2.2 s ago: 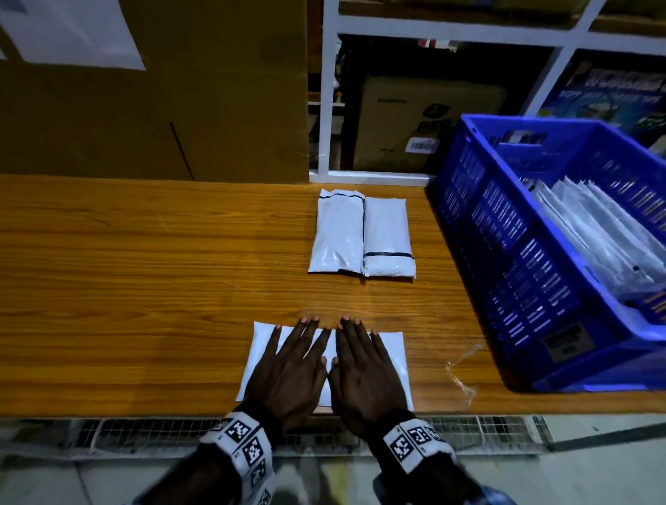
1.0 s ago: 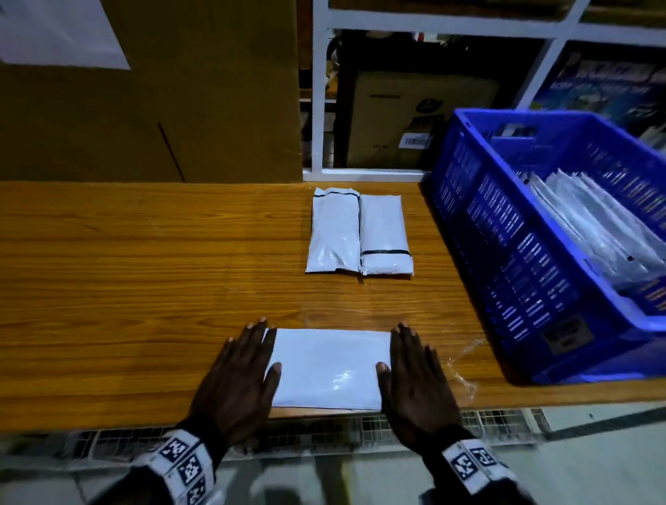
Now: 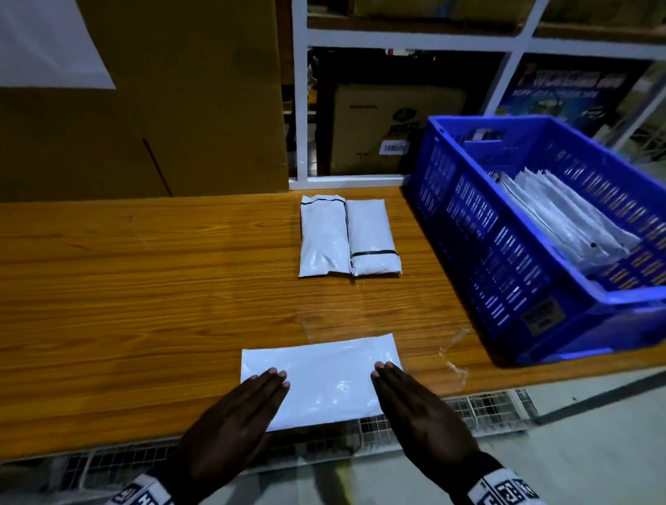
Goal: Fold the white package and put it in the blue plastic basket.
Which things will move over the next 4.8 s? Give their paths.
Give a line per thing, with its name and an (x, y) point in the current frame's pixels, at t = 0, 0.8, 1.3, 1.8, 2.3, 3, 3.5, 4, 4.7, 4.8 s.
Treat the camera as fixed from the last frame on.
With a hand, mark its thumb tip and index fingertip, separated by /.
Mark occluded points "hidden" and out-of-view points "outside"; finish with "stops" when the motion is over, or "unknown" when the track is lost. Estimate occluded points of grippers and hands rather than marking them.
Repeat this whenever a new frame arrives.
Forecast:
flat white package: (322, 382) (615, 120) outside (626, 178) (599, 199) (603, 206) (581, 202) (567, 220) (557, 229) (559, 227)
left hand: (270, 420)/(287, 384) (529, 74)/(537, 40) (622, 91)/(629, 77) (590, 142)/(588, 143) (562, 176)/(561, 176) (580, 207)/(572, 207) (563, 216)/(567, 211) (577, 196)/(566, 192) (553, 212)/(538, 210) (552, 211)/(541, 210)
right hand: (398, 407)/(376, 378) outside outside outside (634, 179)/(631, 179) (624, 183)/(624, 173) (582, 200)/(588, 197) (564, 238)/(557, 236) (555, 230)/(560, 235) (557, 228)/(564, 234)

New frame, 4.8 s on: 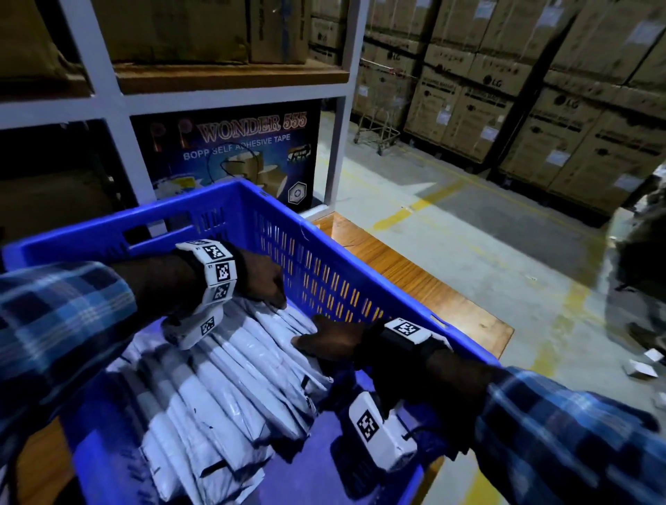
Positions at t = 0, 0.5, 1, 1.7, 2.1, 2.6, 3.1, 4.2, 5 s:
left hand: (283, 305)/(276, 301) (294, 249)/(290, 238) outside outside outside outside unknown
right hand: (289, 339)/(308, 324) (318, 253)/(331, 256) unknown

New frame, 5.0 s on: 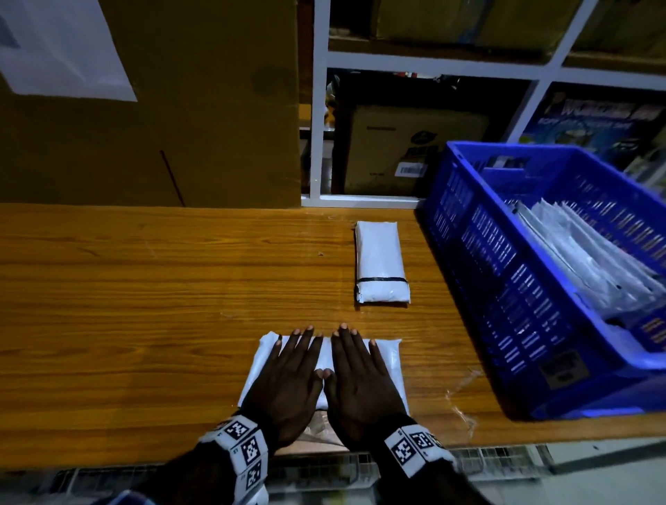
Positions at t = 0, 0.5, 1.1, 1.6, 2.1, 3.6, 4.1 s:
white package with thin black stripe: (324, 372) (323, 372) (322, 373) (324, 375) (325, 373) (326, 373) (323, 354)
left hand: (319, 370)/(317, 345) (343, 363)/(343, 337) (340, 360)/(339, 338) (314, 367)/(314, 342) (313, 363)/(314, 348) (294, 351)/(289, 329) (301, 351)/(299, 329)
right hand: (330, 371)/(337, 337) (354, 357)/(357, 325) (358, 361)/(365, 332) (329, 370)/(333, 334) (319, 374)/(325, 344) (367, 369)/(375, 327) (360, 357)/(354, 329)

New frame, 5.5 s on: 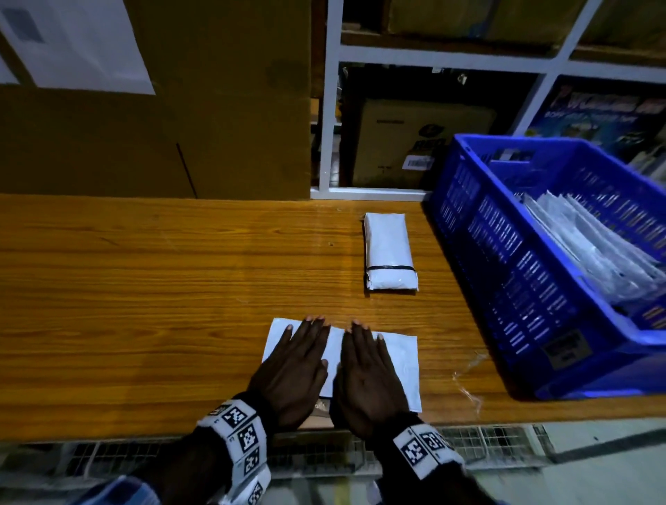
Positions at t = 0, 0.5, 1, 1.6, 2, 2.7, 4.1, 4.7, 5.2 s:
white package with thin black stripe: (338, 364) (341, 361) (341, 361) (338, 363) (341, 365) (340, 360) outside (661, 201) (631, 222)
left hand: (325, 355)/(322, 335) (336, 356)/(329, 341) (359, 369)/(359, 336) (333, 360)/(333, 339) (316, 360)/(321, 330) (292, 395)/(316, 356) outside (622, 165)/(624, 168) (600, 195)/(591, 188)
right hand: (341, 368)/(347, 338) (353, 360)/(355, 331) (373, 365)/(382, 335) (346, 368)/(351, 337) (369, 368)/(378, 330) (374, 408)/(372, 365) outside outside outside

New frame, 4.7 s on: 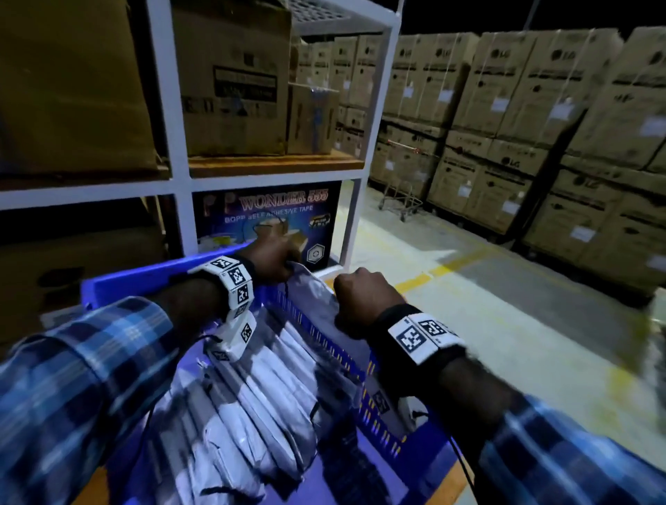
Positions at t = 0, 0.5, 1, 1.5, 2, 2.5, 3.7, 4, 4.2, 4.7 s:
white package with thin black stripe: (317, 310) (312, 329) (324, 318) (300, 332) (293, 357) (288, 366) hidden hidden hidden hidden
left hand: (285, 273)/(290, 273) (288, 300)/(282, 293) (310, 334)/(304, 335) (295, 363)/(294, 365) (293, 377)/(301, 374) (292, 347)/(285, 356) (301, 293)/(296, 298) (161, 290)/(191, 275) outside outside
right hand: (336, 303)/(341, 292) (329, 326)/(327, 315) (324, 297)/(332, 292) (316, 329)/(318, 318) (294, 382)/(300, 362) (279, 376)/(286, 377) (300, 303)/(310, 296) (236, 316)/(250, 298) (55, 412)/(95, 376) outside

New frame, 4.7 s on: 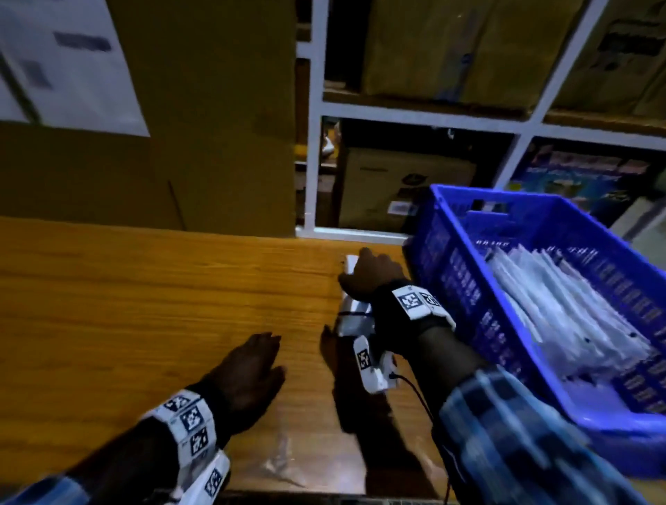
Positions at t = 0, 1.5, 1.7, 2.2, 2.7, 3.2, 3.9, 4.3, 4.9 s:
white package with thick black stripe: (359, 295) (304, 399) (300, 400) (301, 399) (303, 401) (303, 397) (302, 398) (302, 402) (298, 411)
left hand: (285, 369)/(277, 333) (255, 408)/(248, 365) (257, 403)/(256, 366) (255, 404)/(261, 360) (284, 396)/(287, 366) (300, 391)/(300, 369) (300, 389)/(303, 356) (283, 394)/(286, 365) (261, 400)/(267, 375)
right hand: (340, 279)/(363, 260) (262, 404)/(267, 377) (267, 408)/(270, 376) (269, 398)/(273, 367) (299, 385)/(309, 359) (320, 377)/(329, 362) (319, 391)/(327, 373) (297, 403)/(305, 369) (275, 406)/(286, 378)

